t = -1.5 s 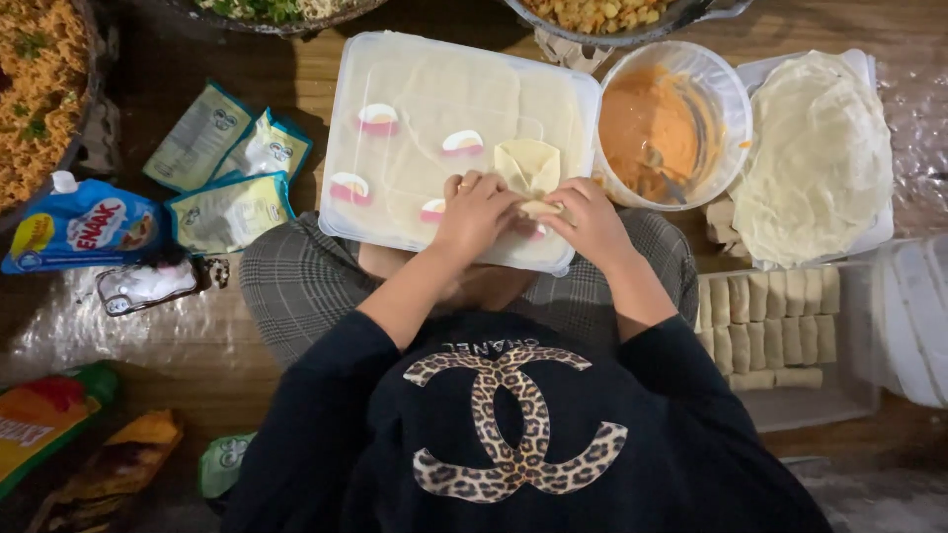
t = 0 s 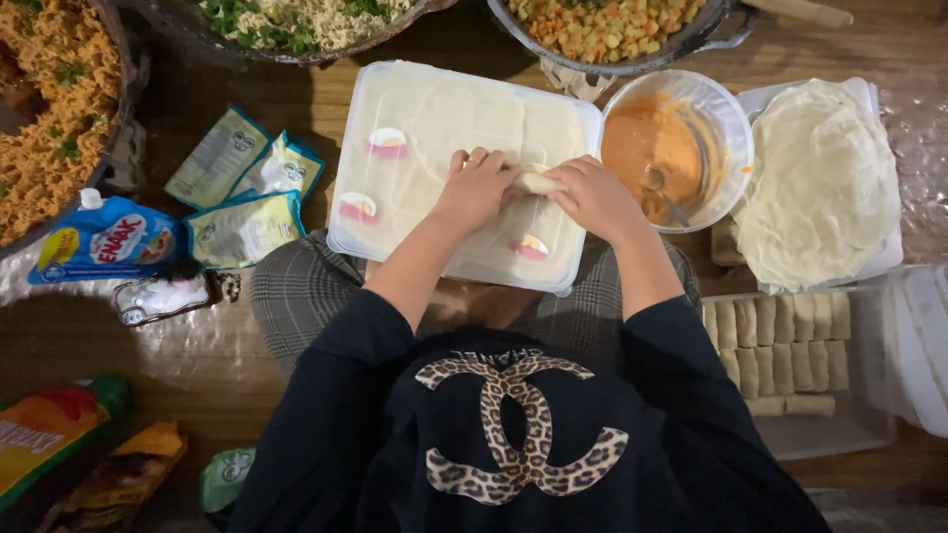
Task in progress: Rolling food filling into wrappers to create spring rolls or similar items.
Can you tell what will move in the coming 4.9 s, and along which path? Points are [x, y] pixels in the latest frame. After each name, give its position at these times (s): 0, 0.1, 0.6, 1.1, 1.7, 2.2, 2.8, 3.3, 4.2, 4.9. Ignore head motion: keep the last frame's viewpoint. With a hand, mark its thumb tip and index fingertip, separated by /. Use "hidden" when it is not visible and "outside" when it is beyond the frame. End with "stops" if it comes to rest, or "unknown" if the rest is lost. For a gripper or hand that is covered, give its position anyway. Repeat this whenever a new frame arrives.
spring roll: [536, 181] [536, 178] [541, 164] [545, 161] [515, 201] [523, 198] [526, 206] [528, 210] [533, 220] [503, 194]
left hand: [512, 193]/[515, 175] [511, 184]/[515, 168] [517, 168]/[527, 162] [517, 182]/[525, 156] [450, 165]/[534, 162] [486, 185]/[534, 174] [517, 196]/[519, 179] [515, 206]/[531, 194] [532, 200]/[550, 195] [495, 185]/[508, 178]
right hand: [554, 196]/[549, 177] [556, 189]/[551, 173] [558, 171]/[554, 158] [550, 170]/[560, 133] [519, 249]/[535, 177] [543, 206]/[547, 202] [549, 196]/[542, 190] [544, 210]/[549, 201] [545, 198]/[552, 189] [529, 215]/[535, 210]

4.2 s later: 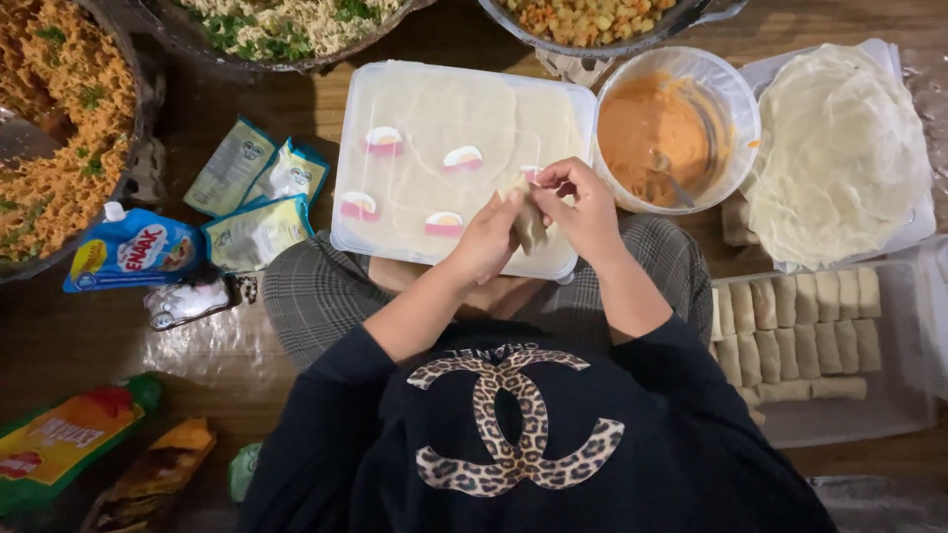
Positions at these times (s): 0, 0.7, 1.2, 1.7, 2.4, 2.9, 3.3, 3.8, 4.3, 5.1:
spring roll: [523, 210] [491, 187] [501, 195] [498, 194] [541, 201] [735, 152] [794, 155] hidden hidden [697, 385]
left hand: [522, 190]/[540, 185] [483, 178]/[497, 171] [469, 176]/[503, 172] [469, 173]/[508, 163] [457, 166]/[535, 187] [413, 261]/[460, 246] [292, 304]/[330, 277] [380, 200]/[404, 193] [338, 116]/[326, 117] [334, 118]/[344, 135]
right hand: [533, 188]/[539, 179] [519, 205]/[524, 200] [522, 193]/[535, 181] [500, 257]/[494, 175] [552, 239]/[535, 203] [724, 150]/[721, 147] [788, 148]/[793, 155] [811, 350]/[814, 354] [739, 234]/[744, 233] [569, 206]/[570, 194]

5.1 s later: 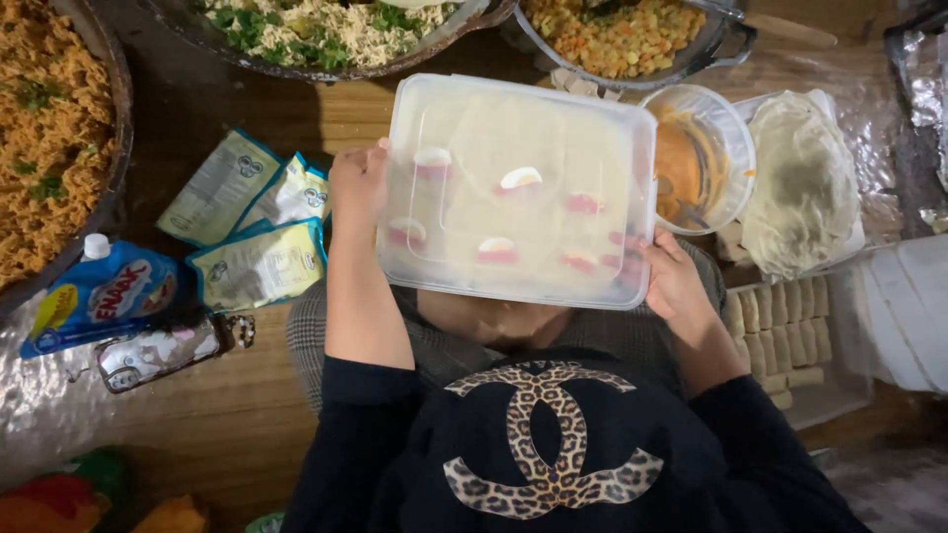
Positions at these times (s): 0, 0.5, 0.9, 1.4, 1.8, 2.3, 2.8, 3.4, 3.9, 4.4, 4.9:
clear rectangular plastic lid: [517, 192] [523, 180] [510, 197] [538, 167] [720, 3] [628, 37] [626, 50] stops
metal spoon: [684, 207] [684, 207] [684, 207] hidden hidden hidden [687, 190] [668, 182] [674, 188] [678, 179] [668, 191]
boiled egg slice: [520, 178] [532, 171] [517, 184] [507, 184] [500, 173] [516, 170] [521, 179] [523, 177] [526, 177] [516, 181] [516, 181]
left hand: [385, 144]/[381, 160] [473, 160]/[504, 155] [506, 183]/[530, 166] [497, 177]/[513, 165] [492, 166]/[502, 153] [509, 165]/[520, 157] [521, 185]/[524, 167] [520, 185]/[531, 167] [526, 188]/[534, 164] [498, 170]/[499, 147] [482, 153]/[481, 137]
right hand: [638, 237]/[631, 226] [654, 242]/[647, 227] [647, 246]/[641, 231] [675, 223]/[666, 212] [718, 64]/[732, 56] [673, 20]/[667, 23] [695, 181]/[712, 183] [677, 192]/[676, 195] [680, 204]/[670, 198] [682, 194]/[679, 195] [680, 212]/[671, 202]

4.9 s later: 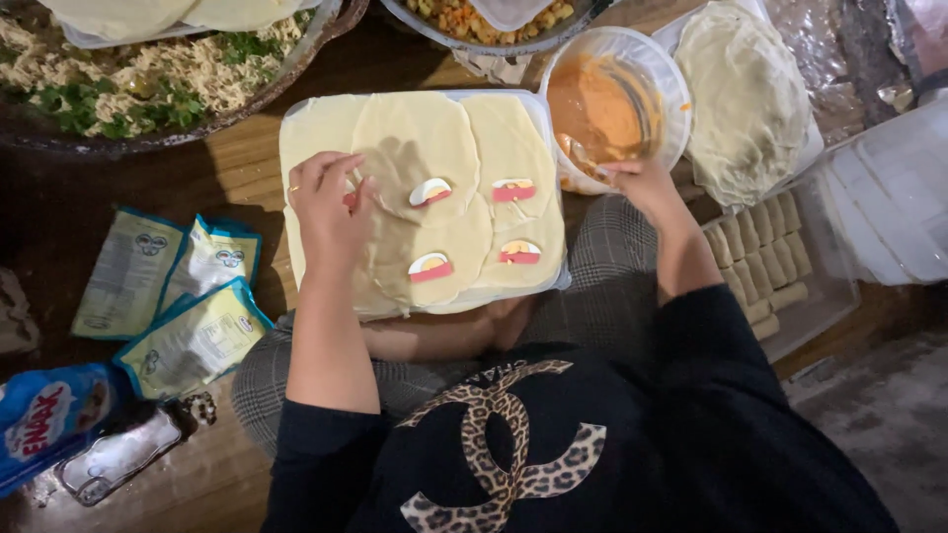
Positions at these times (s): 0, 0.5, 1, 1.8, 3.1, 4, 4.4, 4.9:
metal spoon: [590, 163] [471, 177] [602, 122] [592, 143] [581, 146] [603, 210] [601, 121] [585, 156]
left hand: [371, 180]/[363, 165] [346, 182]/[341, 168] [334, 175]/[330, 163] [337, 169]/[336, 161] [335, 174]/[335, 165] [329, 173]/[331, 165] [328, 172]/[326, 165] [322, 173]/[323, 163]
right hand: [614, 176]/[603, 166] [524, 196]/[504, 184] [623, 134]/[618, 130] [622, 168]/[613, 153] [600, 156]/[593, 152] [639, 235]/[625, 219] [611, 129]/[602, 123] [609, 165]/[600, 163]

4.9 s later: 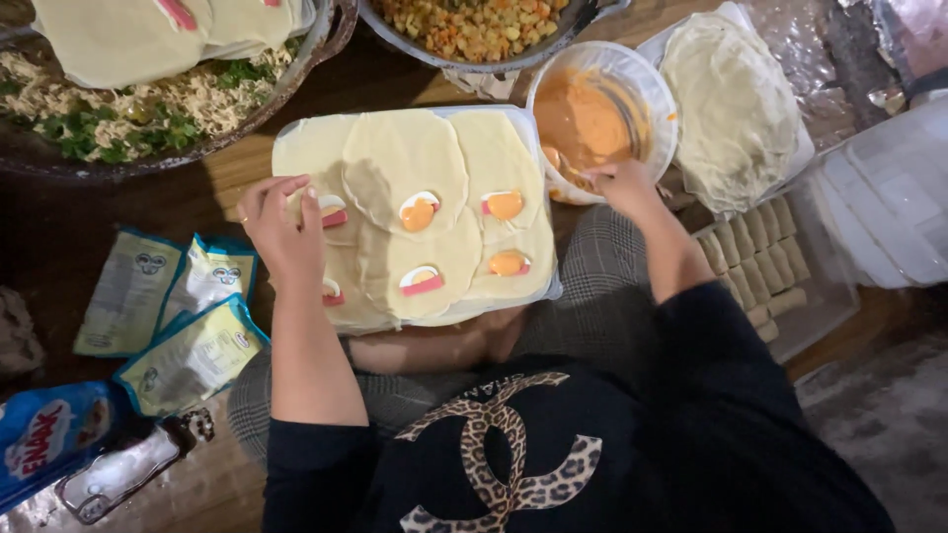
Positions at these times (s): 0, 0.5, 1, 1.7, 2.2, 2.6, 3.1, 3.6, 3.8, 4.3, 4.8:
metal spoon: [570, 167] [527, 203] [463, 264] [571, 164] [577, 170] [409, 177] [339, 169] [588, 97] [582, 126] [579, 185] [578, 179]
left hand: [308, 191]/[309, 182] [266, 198]/[266, 187] [262, 196]/[262, 188] [274, 196]/[271, 188] [256, 199]/[253, 191] [225, 202]/[223, 191] [219, 202]/[220, 193] [236, 195]/[235, 183] [245, 193]/[245, 184] [244, 198]/[243, 188] [234, 205]/[232, 198]
right hand: [594, 176]/[586, 173] [568, 230]/[555, 216] [504, 277]/[492, 266] [585, 165]/[581, 167] [603, 199]/[599, 183] [453, 199]/[444, 186] [390, 189]/[378, 177] [611, 129]/[608, 117] [599, 135]/[591, 130] [607, 183]/[597, 184] [609, 208]/[604, 192]

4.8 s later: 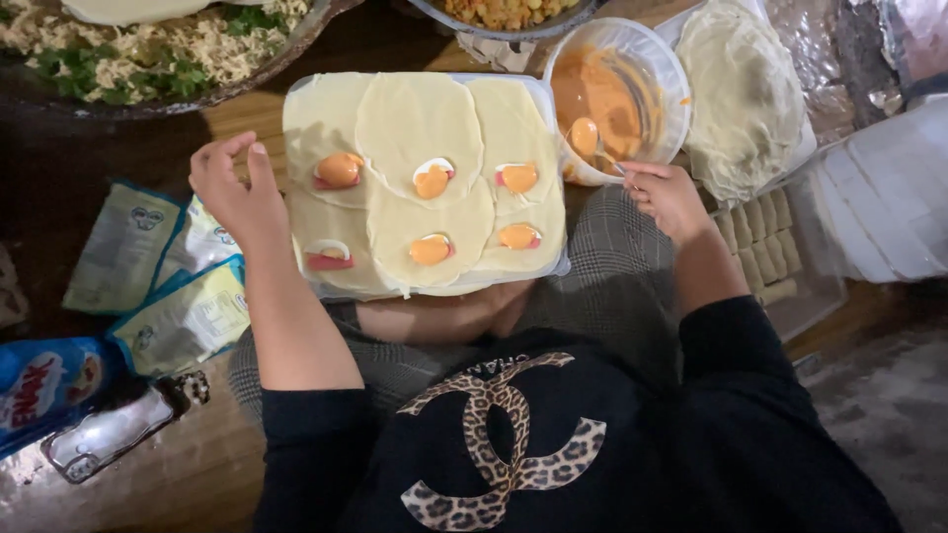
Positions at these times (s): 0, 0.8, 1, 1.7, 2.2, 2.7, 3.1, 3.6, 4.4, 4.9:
metal spoon: [598, 150] [341, 243] [349, 228] [454, 169] [469, 150] [551, 147] [554, 169] [606, 164] [598, 151] [564, 233]
left hand: [255, 148]/[254, 141] [214, 151]/[216, 141] [217, 150]/[216, 142] [228, 148]/[230, 139] [229, 149]/[234, 140] [234, 146]/[239, 138] [239, 148]/[243, 143] stops
right hand: [628, 179]/[623, 164] [390, 247]/[368, 238] [397, 235]/[384, 226] [499, 190]/[481, 177] [505, 177]/[493, 164] [580, 181]/[573, 167] [594, 195]/[580, 182] [623, 167]/[618, 167] [626, 176]/[620, 168] [600, 250]/[593, 239]

